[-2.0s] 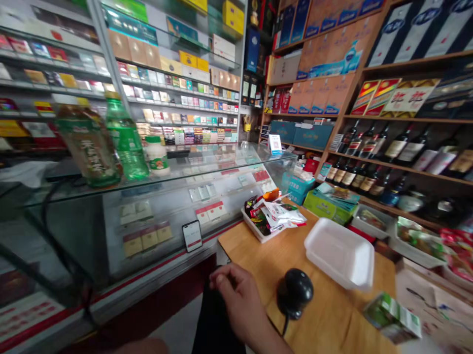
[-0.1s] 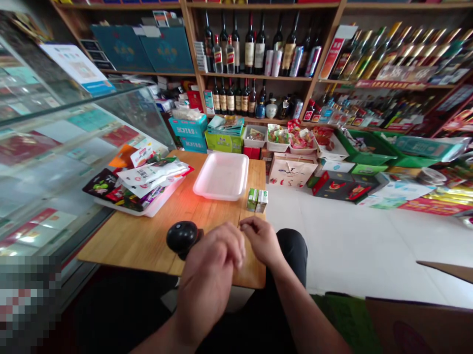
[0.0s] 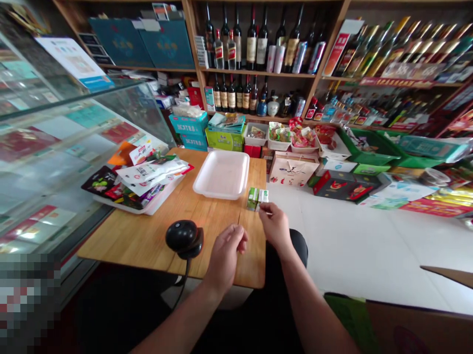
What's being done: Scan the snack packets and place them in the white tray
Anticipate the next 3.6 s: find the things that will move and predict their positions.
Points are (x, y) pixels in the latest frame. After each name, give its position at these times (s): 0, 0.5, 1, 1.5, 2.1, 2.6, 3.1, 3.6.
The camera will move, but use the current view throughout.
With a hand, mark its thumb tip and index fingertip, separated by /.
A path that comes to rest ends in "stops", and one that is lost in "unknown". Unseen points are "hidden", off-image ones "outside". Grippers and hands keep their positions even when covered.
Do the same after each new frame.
white and green drink carton: (263, 199) (264, 200) (252, 227) (223, 209) (192, 201) (193, 204) (192, 205) (165, 199)
left hand: (240, 231)/(244, 244) (244, 228)/(246, 234) (240, 231)/(244, 236) (198, 212)/(208, 210) (168, 202)/(175, 202) (171, 207)/(178, 207) (170, 209)/(177, 209) (139, 209)/(141, 200)
right hand: (261, 212)/(258, 207) (262, 204)/(264, 191) (254, 225)/(258, 214) (225, 213)/(229, 197) (190, 203)/(193, 193) (191, 206)/(194, 199) (189, 207)/(194, 200) (155, 202)/(168, 188)

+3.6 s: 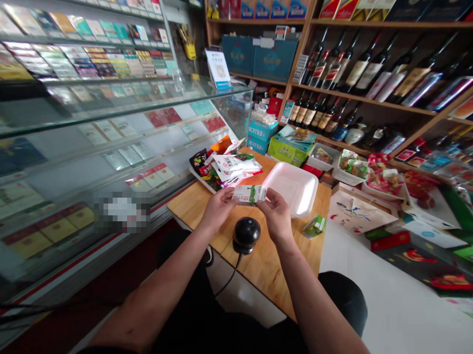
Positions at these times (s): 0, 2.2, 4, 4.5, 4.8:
white and green drink carton: (248, 195) outside hidden hidden hidden
left hand: (241, 199)/(238, 190) outside unknown

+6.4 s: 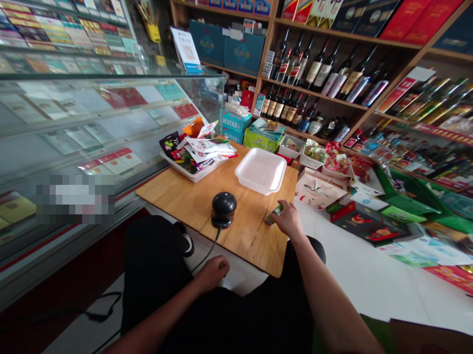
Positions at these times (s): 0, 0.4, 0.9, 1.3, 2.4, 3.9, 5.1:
green drink carton: (275, 213) (260, 229) (258, 218) (253, 187) (234, 180) (196, 159) outside
left hand: (228, 267)/(227, 271) (245, 251)/(242, 241) (244, 231)/(243, 218) (240, 197)/(241, 185) (220, 180)/(224, 182) (184, 174)/(174, 153) outside
right hand: (273, 214)/(278, 202) (259, 227)/(266, 214) (261, 216)/(272, 201) (256, 193)/(268, 177) (234, 184)/(242, 169) (186, 163)/(200, 134) outside

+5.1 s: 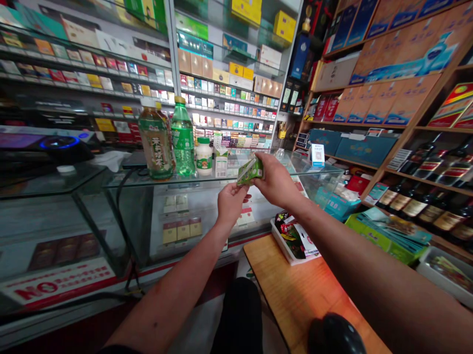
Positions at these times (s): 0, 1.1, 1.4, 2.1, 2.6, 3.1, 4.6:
green drink carton: (249, 172) (233, 164) stops
white plastic tray: (420, 315) (420, 315) (420, 315) (420, 315) (420, 315) (420, 315) outside
left hand: (249, 186)/(245, 187) (235, 184)/(236, 189) (260, 216)/(258, 220) (332, 350)/(323, 337) outside/(325, 345) outside (294, 263)/(290, 262)
right hand: (256, 179)/(253, 154) (253, 181)/(251, 171) (319, 237)/(312, 229) outside outside outside outside

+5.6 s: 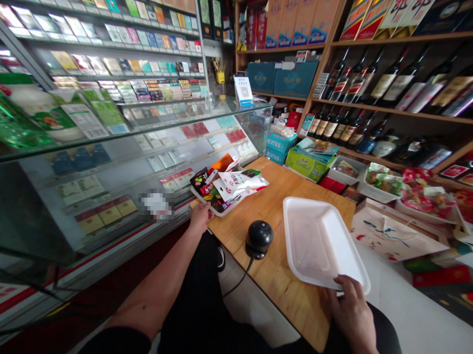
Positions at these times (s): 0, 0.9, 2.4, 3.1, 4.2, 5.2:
white snack packet with green print: (241, 184) (245, 182) (265, 206) (289, 196) (275, 193) (306, 194)
left hand: (210, 202)/(207, 206) (230, 182)/(230, 187) (249, 170)/(252, 174) unknown
right hand: (331, 287)/(336, 280) (328, 279)/(329, 273) (282, 218)/(285, 227) (300, 212)/(300, 217) (287, 209)/(284, 212) (313, 213)/(312, 221)

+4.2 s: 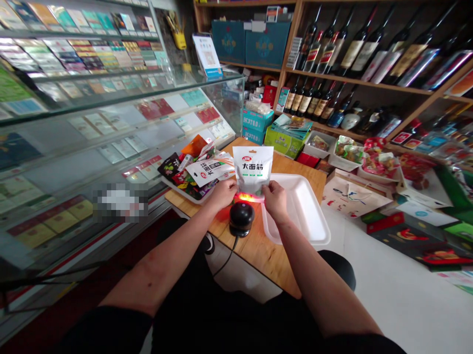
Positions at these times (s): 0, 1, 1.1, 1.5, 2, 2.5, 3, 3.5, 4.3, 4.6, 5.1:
white snack packet with green print: (253, 172) (283, 169) (289, 172) (311, 182) (312, 184) (312, 182) (320, 182) (328, 181) (318, 187) stops
left hand: (238, 188)/(239, 192) (262, 175)/(260, 181) (269, 177)/(268, 182) (294, 179)/(290, 184) (298, 180)/(296, 184) (303, 180)/(301, 182) (301, 186)/(300, 187) (303, 186)/(304, 183) (220, 191)/(219, 189) (215, 183)/(215, 182) (211, 176)/(212, 178)
right hand: (265, 186)/(263, 189) (289, 187)/(288, 194) (295, 190)/(297, 199) (311, 199)/(312, 206) (313, 198)/(311, 204) (314, 194)/(313, 197) (320, 195)/(322, 198) (328, 206)/(333, 205) (284, 223)/(282, 222) (274, 223)/(272, 222) (275, 226)/(273, 225)

